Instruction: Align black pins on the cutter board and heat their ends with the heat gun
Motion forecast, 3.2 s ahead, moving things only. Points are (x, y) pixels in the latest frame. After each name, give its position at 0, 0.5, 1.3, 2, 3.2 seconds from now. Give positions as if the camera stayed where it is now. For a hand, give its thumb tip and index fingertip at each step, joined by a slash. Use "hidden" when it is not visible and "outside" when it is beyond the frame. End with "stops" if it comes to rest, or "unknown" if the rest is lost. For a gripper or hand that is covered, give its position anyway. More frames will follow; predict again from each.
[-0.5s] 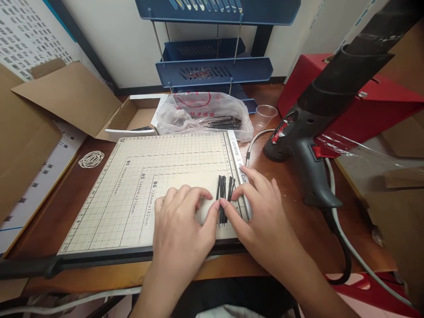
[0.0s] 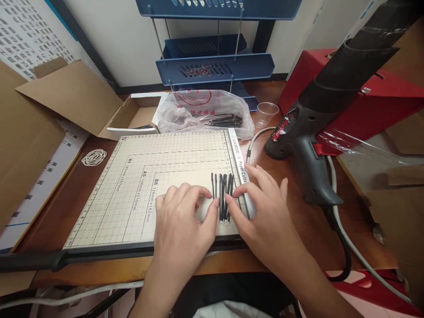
bunch of black pins: (223, 194) (224, 194) (211, 174) (134, 114) (145, 116)
left hand: (212, 199)/(210, 201) (215, 199)/(210, 200) (187, 176)/(188, 182) (138, 121)/(131, 124) (217, 127)/(221, 125)
right hand: (230, 199)/(236, 202) (234, 200)/(237, 202) (243, 200)/(232, 191) (243, 202)/(242, 188) (243, 202)/(243, 190)

